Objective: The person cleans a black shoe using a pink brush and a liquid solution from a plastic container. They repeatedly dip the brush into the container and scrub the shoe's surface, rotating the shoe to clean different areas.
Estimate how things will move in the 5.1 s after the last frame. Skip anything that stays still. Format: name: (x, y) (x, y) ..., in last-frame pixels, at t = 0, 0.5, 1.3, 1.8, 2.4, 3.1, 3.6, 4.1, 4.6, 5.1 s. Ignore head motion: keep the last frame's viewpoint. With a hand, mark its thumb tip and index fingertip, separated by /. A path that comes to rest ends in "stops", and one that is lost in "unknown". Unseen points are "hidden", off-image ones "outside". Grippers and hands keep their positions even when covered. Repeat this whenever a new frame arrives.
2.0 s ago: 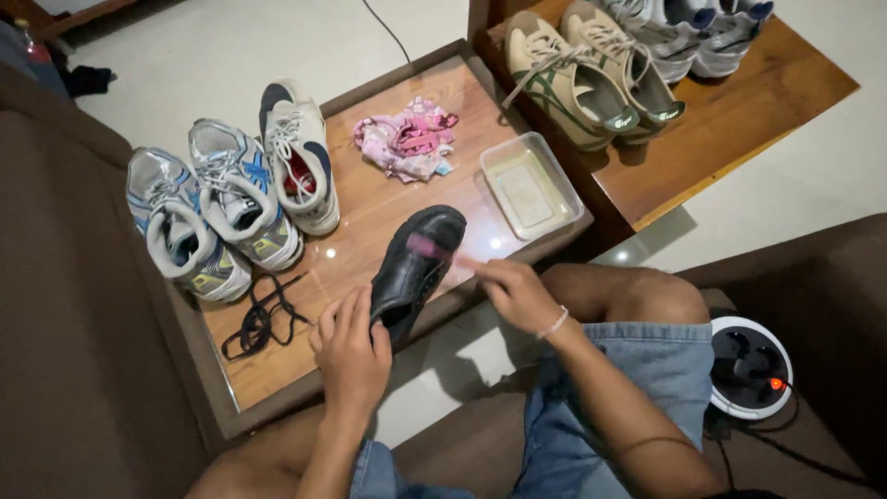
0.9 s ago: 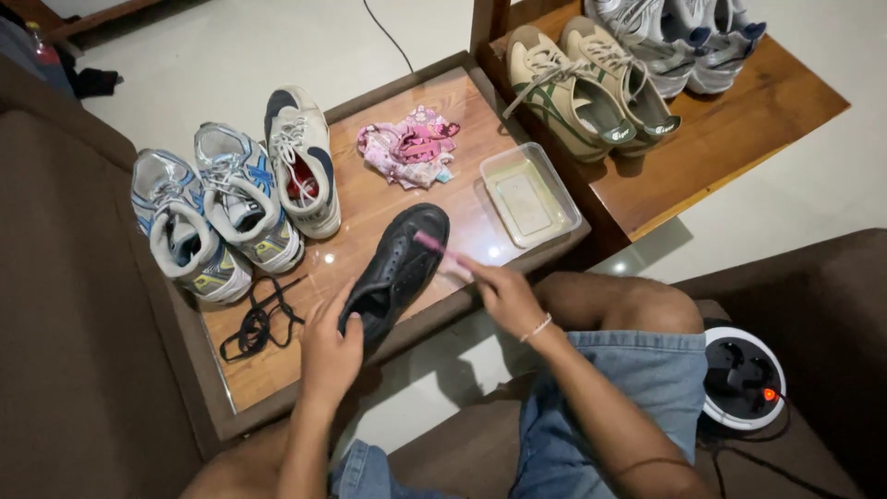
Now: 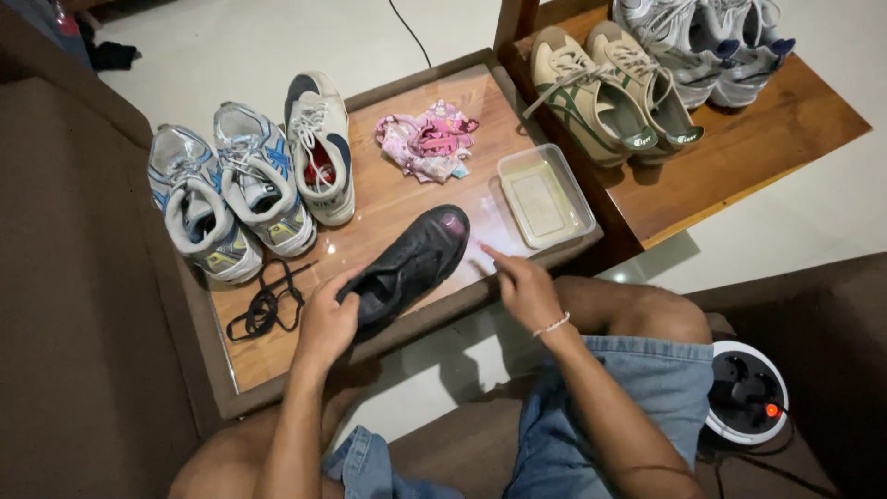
pink toothbrush: (481, 247) (468, 257) (472, 255) (463, 270) (438, 288) (432, 301) (429, 286) (459, 274) (481, 257) (478, 262)
left hand: (357, 295)/(362, 270) (398, 303)/(373, 312) (344, 275)/(344, 319) (345, 281)/(342, 320) (344, 279)/(344, 313) (339, 280)/(357, 304) (311, 281)/(349, 303) (336, 278)/(359, 304) (343, 282)/(361, 304) (342, 283)/(360, 305)
right hand: (498, 272)/(481, 248) (493, 281)/(468, 254) (494, 279)/(473, 257) (488, 288)/(468, 270) (471, 313)/(445, 292) (463, 325)/(437, 309) (460, 312)/(431, 291) (485, 297)/(461, 279) (504, 272)/(485, 254) (496, 279)/(480, 262)

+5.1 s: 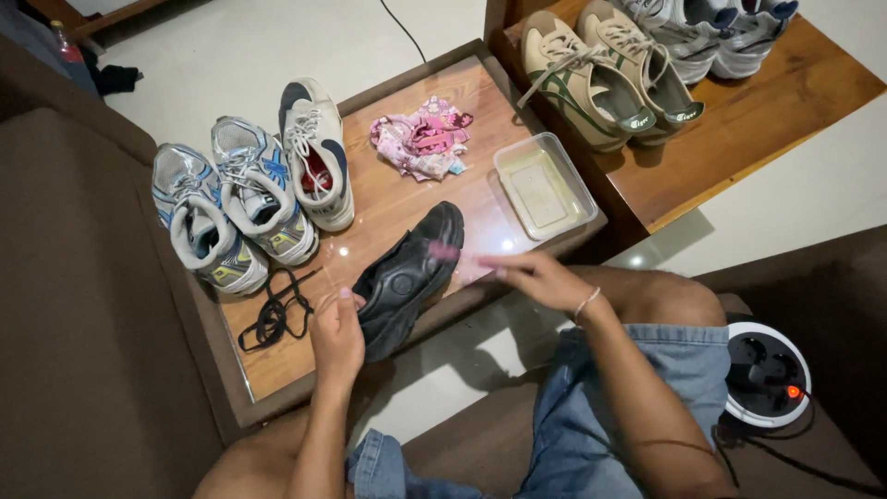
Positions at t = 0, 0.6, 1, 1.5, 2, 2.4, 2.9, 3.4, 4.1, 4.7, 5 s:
black leather shoe: (407, 279) (406, 281) (404, 282) (404, 284) (406, 282) (404, 281) (412, 284) (419, 290) (424, 291) (405, 269) (408, 272)
pink toothbrush: (477, 259) (472, 259) (472, 256) (454, 266) (450, 268) (568, 209) (565, 203) (475, 263) (482, 258) (445, 270) (445, 288)
left hand: (342, 289)/(363, 310) (343, 292)/(361, 311) (345, 293)/(359, 314) (351, 294)/(359, 320) (346, 293)/(358, 316) (346, 296)/(362, 312) (364, 314)/(351, 281) (376, 325)/(383, 297) (384, 316)/(387, 294) (378, 313)/(381, 281) (384, 324)/(354, 285)
right hand: (496, 274)/(479, 259) (492, 273)/(472, 259) (491, 271)/(473, 255) (480, 293)/(454, 272) (481, 291)/(453, 266) (579, 237)/(569, 210) (578, 238)/(566, 202) (507, 283)/(474, 262) (500, 278)/(480, 258) (476, 291)/(448, 274) (471, 304)/(445, 293)

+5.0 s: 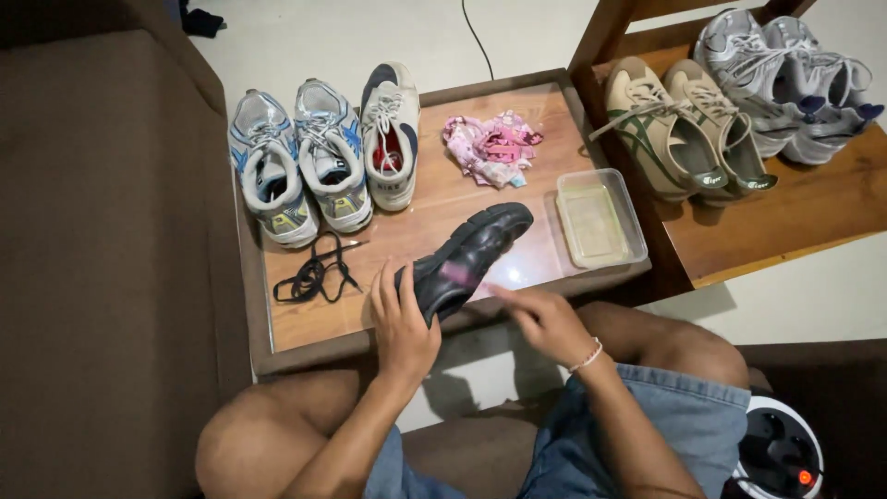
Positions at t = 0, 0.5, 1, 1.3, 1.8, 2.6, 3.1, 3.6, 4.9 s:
pink toothbrush: (491, 288) (522, 247) (495, 283) (493, 294) (520, 250) (617, 239) (624, 243) (519, 264) (526, 253)
right hand: (511, 310)/(489, 293) (540, 280)/(523, 255) (522, 304)/(499, 282) (520, 313)/(494, 291) (538, 283)/(523, 255) (627, 280)/(619, 242) (629, 268)/(624, 243) (534, 295)/(523, 277) (541, 287)/(527, 259)

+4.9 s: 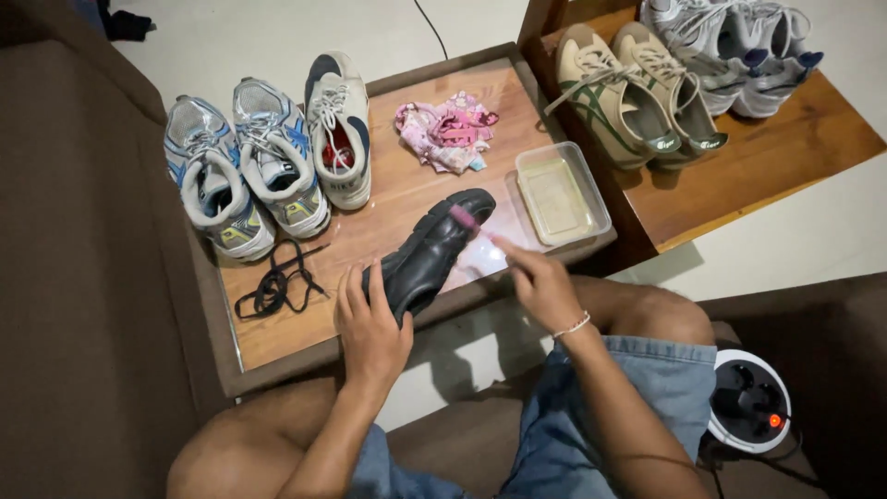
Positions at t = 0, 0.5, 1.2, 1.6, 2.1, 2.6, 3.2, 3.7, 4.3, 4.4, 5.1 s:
pink toothbrush: (491, 237) (482, 245) (487, 248) (458, 285) (506, 228) (479, 255) (474, 262) (456, 297) (480, 271) (480, 272) (496, 239)
right hand: (510, 270)/(492, 243) (501, 276)/(487, 261) (507, 276)/(491, 261) (485, 302)/(461, 285) (521, 257)/(505, 234) (501, 284)/(486, 266) (500, 295)/(481, 272) (492, 314)/(457, 296) (501, 293)/(481, 279) (500, 294)/(481, 278) (514, 273)/(498, 245)

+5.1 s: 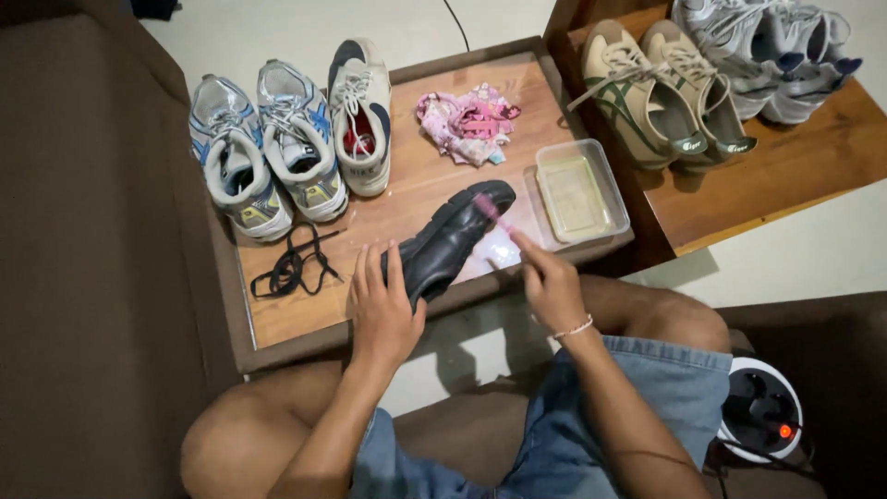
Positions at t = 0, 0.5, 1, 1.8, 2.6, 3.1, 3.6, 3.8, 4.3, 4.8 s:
pink toothbrush: (510, 231) (456, 292) (479, 268) (585, 215) (580, 216) (567, 214) (471, 277) (444, 290) (494, 231) (493, 236)
left hand: (417, 299)/(393, 242) (423, 310)/(389, 251) (429, 308)/(373, 255) (388, 292)/(360, 248) (397, 300)/(383, 287) (396, 300)/(383, 288) (389, 298)/(382, 287) (391, 298)/(380, 285) (389, 296)/(376, 284) (398, 296)/(372, 278)
right hand: (526, 266)/(511, 237) (483, 310)/(453, 288) (501, 298)/(481, 280) (592, 247)/(588, 214) (593, 246)/(579, 214) (572, 251)/(559, 211) (497, 308)/(474, 283) (473, 316)/(439, 293) (517, 268)/(497, 235) (512, 270)/(495, 246)

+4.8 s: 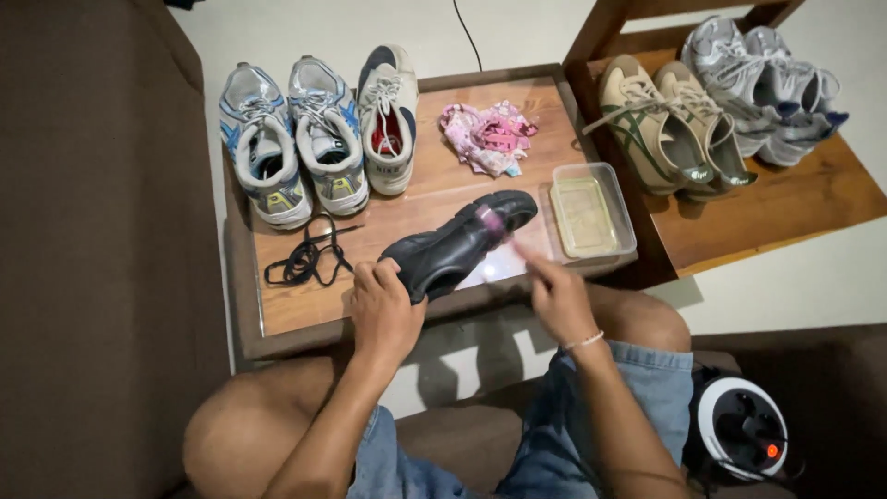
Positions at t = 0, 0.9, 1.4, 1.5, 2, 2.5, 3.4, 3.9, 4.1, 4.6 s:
pink toothbrush: (513, 244) (524, 236) (504, 268) (522, 233) (483, 266) (500, 263) (490, 277) (506, 253) (506, 257) (455, 282)
right hand: (529, 278)/(514, 253) (543, 273)/(525, 239) (526, 292)/(504, 270) (544, 274)/(527, 236) (505, 298)/(483, 271) (521, 295)/(500, 274) (513, 299)/(490, 281) (521, 285)/(507, 269) (524, 286)/(510, 270) (484, 310)/(456, 287)

